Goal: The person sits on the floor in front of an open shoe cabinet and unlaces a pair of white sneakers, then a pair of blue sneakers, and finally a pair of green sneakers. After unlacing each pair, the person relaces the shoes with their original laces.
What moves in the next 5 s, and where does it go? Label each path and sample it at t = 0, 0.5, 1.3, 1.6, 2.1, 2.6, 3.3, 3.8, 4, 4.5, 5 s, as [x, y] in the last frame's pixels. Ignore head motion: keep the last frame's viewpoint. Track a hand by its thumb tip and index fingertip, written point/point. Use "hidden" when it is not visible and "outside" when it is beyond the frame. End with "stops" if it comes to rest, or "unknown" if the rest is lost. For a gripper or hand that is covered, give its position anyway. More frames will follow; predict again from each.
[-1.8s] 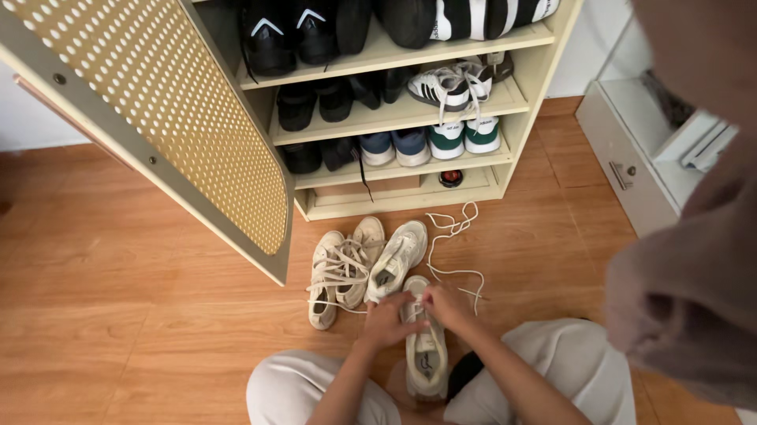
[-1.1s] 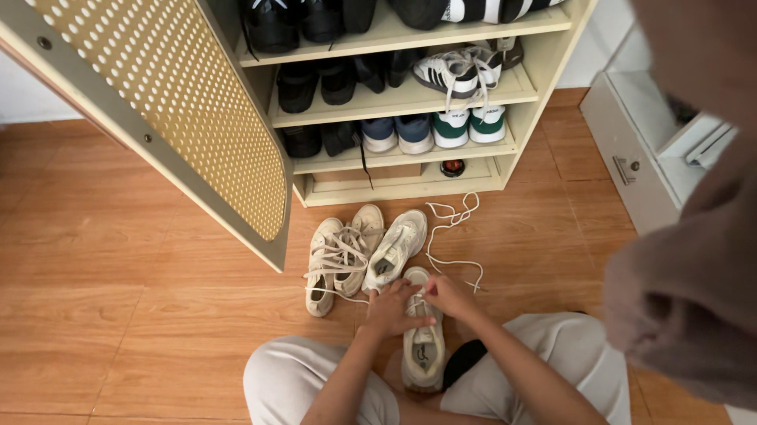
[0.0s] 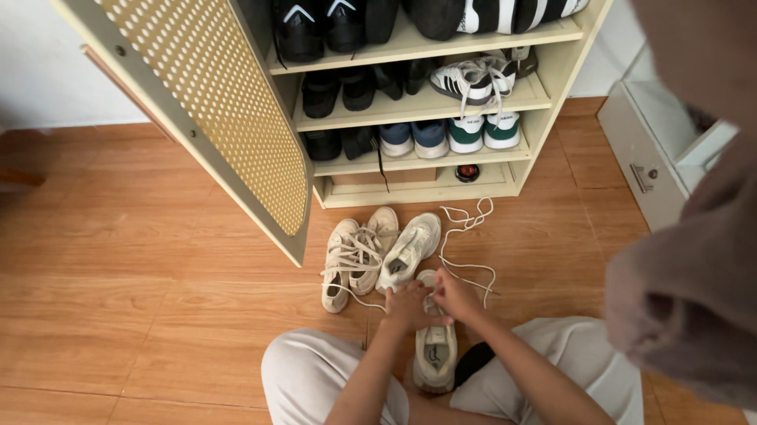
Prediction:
white sneaker: [434, 338] [434, 342] [433, 332] [435, 331] [435, 331] [432, 332] [439, 322] [439, 322] [439, 322] [439, 322] [468, 293]
white shoelace: [433, 297] [436, 291] [524, 263] [478, 293] [474, 297] [342, 281] [237, 287] [443, 279] [476, 217] [487, 203] [487, 203]
left hand: [449, 328]/[430, 288] [445, 327]/[428, 290] [439, 318]/[424, 289] [425, 300]/[421, 296] [426, 300]/[425, 297] [251, 259]/[254, 261] [222, 274]/[242, 284] [443, 265]/[423, 233] [422, 272]/[400, 247] [431, 319]/[419, 290] [416, 294]/[405, 263]
right hand: [435, 297]/[439, 286] [430, 272]/[440, 274] [569, 239]/[572, 238] [491, 284]/[497, 284] [439, 333]/[451, 317] [439, 330]/[449, 314] [425, 312]/[444, 280] [447, 256]/[438, 249] [478, 175]/[480, 174] [459, 277]/[475, 240] [482, 297]/[485, 269]

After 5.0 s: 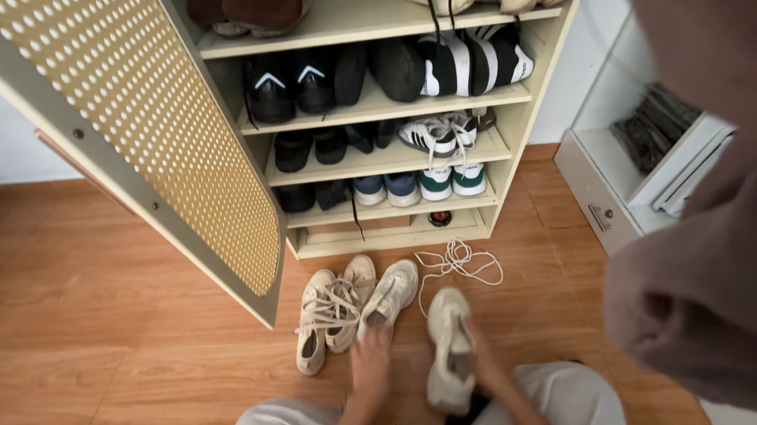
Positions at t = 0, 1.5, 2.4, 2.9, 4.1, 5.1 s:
white sneaker: [451, 351] [532, 317] [528, 303] stops
white sneaker: [387, 302] [485, 303] stops
blue sneaker: [369, 190] [369, 190] [380, 193] [375, 202] [393, 334] [384, 343]
blue sneaker: [402, 189] [402, 189] [410, 183] [416, 198] [438, 344] [431, 352]
dark blue shoelace: hidden hidden hidden [409, 198] [430, 334] [425, 342]
left hand: [397, 354]/[385, 320] [412, 267]/[401, 241] [378, 201]/[372, 187] [373, 246]/[379, 239] [422, 365]/[408, 363] [413, 346]/[406, 348]
right hand: [466, 351]/[467, 321] [502, 271]/[509, 250] [400, 202]/[404, 187] [414, 259]/[417, 249] [453, 350]/[458, 351] [436, 369]/[448, 361]

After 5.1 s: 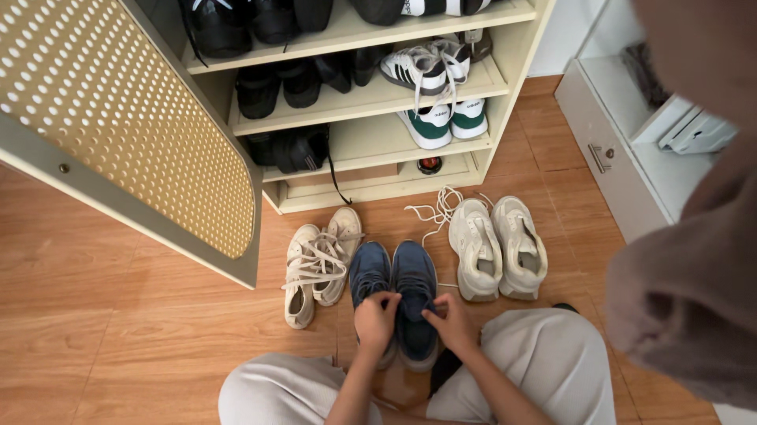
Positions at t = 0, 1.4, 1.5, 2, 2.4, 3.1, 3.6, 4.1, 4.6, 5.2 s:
blue sneaker: [415, 302] [401, 322] [399, 322] [405, 322] [415, 326] [423, 341] [419, 338] [417, 328] [409, 324] [411, 320]
dark blue shoelace: [413, 289] [406, 310] [404, 312] [406, 312] [415, 317] [417, 336] [416, 335] [415, 320] [410, 311] [413, 306]
left hand: [400, 295]/[394, 296] [397, 317]/[387, 316] [397, 319]/[389, 318] [392, 326]/[379, 314] [398, 336]/[396, 325] [408, 353]/[402, 342] [400, 348]/[395, 341] [397, 343]/[392, 337] [393, 318]/[380, 326] [411, 322]/[403, 321]
right hand: [425, 314]/[438, 306] [504, 263]/[502, 262] [478, 273]/[479, 272] [412, 331]/[418, 306] [418, 315]/[417, 306] [414, 341]/[410, 333] [411, 333]/[420, 334] [416, 316]/[414, 328] [431, 310]/[426, 313] [423, 339]/[430, 331]

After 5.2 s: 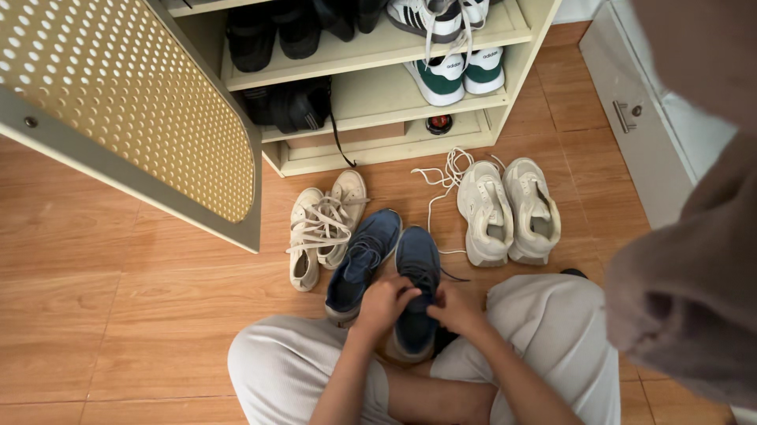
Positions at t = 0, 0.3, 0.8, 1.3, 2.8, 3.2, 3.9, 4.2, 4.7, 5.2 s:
dark blue shoelace: [419, 277] [417, 272] [418, 273] [417, 275] [417, 273] [419, 270] [429, 274] [433, 270] [430, 266] [422, 270]
left hand: [417, 293]/[409, 292] [413, 285]/[408, 297] [401, 299]/[391, 288] [397, 290]/[387, 290] [409, 291]/[393, 280] [412, 293]/[389, 285] [412, 301]/[392, 300] [406, 296]/[392, 301] stops
right hand: [429, 309]/[436, 301] [436, 298]/[443, 287] [440, 297]/[447, 284] [435, 298]/[442, 284] [428, 281]/[430, 286] [432, 273]/[432, 275] [440, 262]/[442, 262] [472, 254]/[470, 261] [462, 264]/[457, 260] [446, 260]/[449, 252]

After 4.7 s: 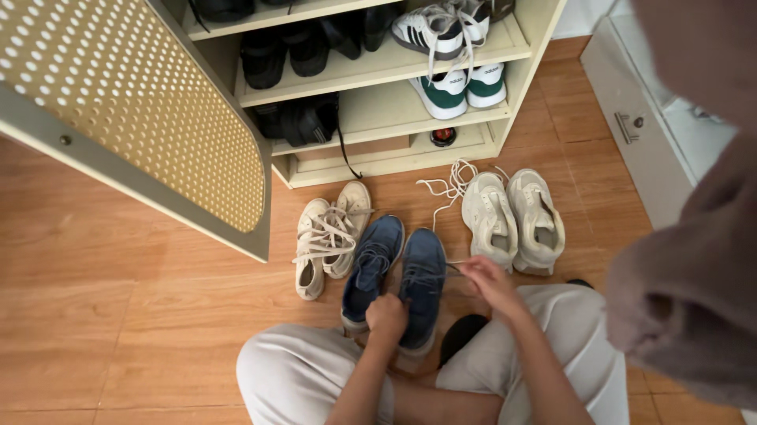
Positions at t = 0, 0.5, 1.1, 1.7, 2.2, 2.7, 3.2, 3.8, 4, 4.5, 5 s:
dark blue shoelace: [431, 273] [422, 277] [412, 279] [406, 275] [411, 271] [419, 275] [417, 282] [418, 285] [417, 285] [414, 290] [409, 296]
left hand: [409, 302]/[394, 308] [409, 303]/[392, 310] [394, 308]/[390, 303] [395, 308]/[395, 305] [397, 307]/[399, 307] [407, 302]/[394, 307] [405, 290]/[405, 283] [410, 292]/[404, 283] [408, 300]/[398, 290] [407, 305]/[389, 307] [400, 315]/[384, 320]
right hand: [462, 270]/[457, 266] [446, 266]/[449, 258] [401, 286]/[405, 285] [404, 269]/[404, 281] [425, 233]/[413, 240] [436, 279]/[451, 277] [429, 291]/[434, 278] [429, 296]/[433, 278] [431, 298]/[436, 276] [434, 295]/[441, 277] [438, 292]/[451, 273]

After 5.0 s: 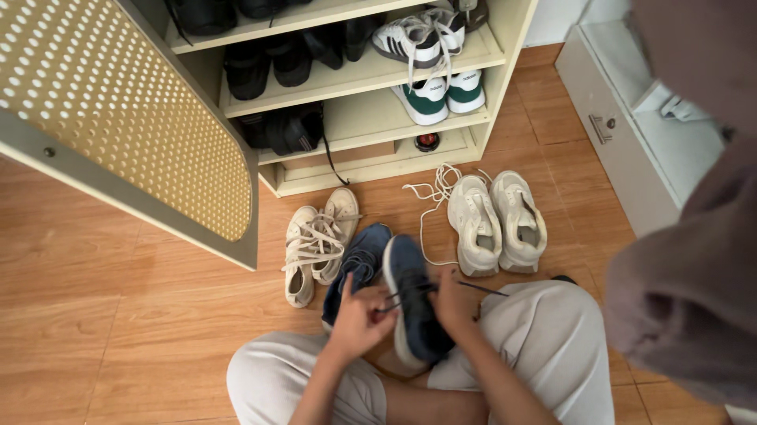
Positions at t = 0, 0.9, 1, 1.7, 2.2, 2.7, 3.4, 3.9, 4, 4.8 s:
dark blue shoelace: [402, 295] [420, 276] [419, 276] [413, 278] stops
left hand: [393, 314]/[378, 319] [414, 319]/[403, 299] [424, 325]/[416, 304] [417, 327]/[423, 295] [414, 331]/[411, 311] [409, 323]/[412, 305] [407, 330]/[410, 303] [409, 324]/[413, 303] stops
right hand: [431, 292]/[443, 273] [431, 284]/[440, 272] [445, 274]/[452, 269] [428, 276]/[433, 276] [420, 284]/[427, 282] [434, 280]/[439, 284] [467, 270]/[469, 260] [419, 283]/[425, 282] stops

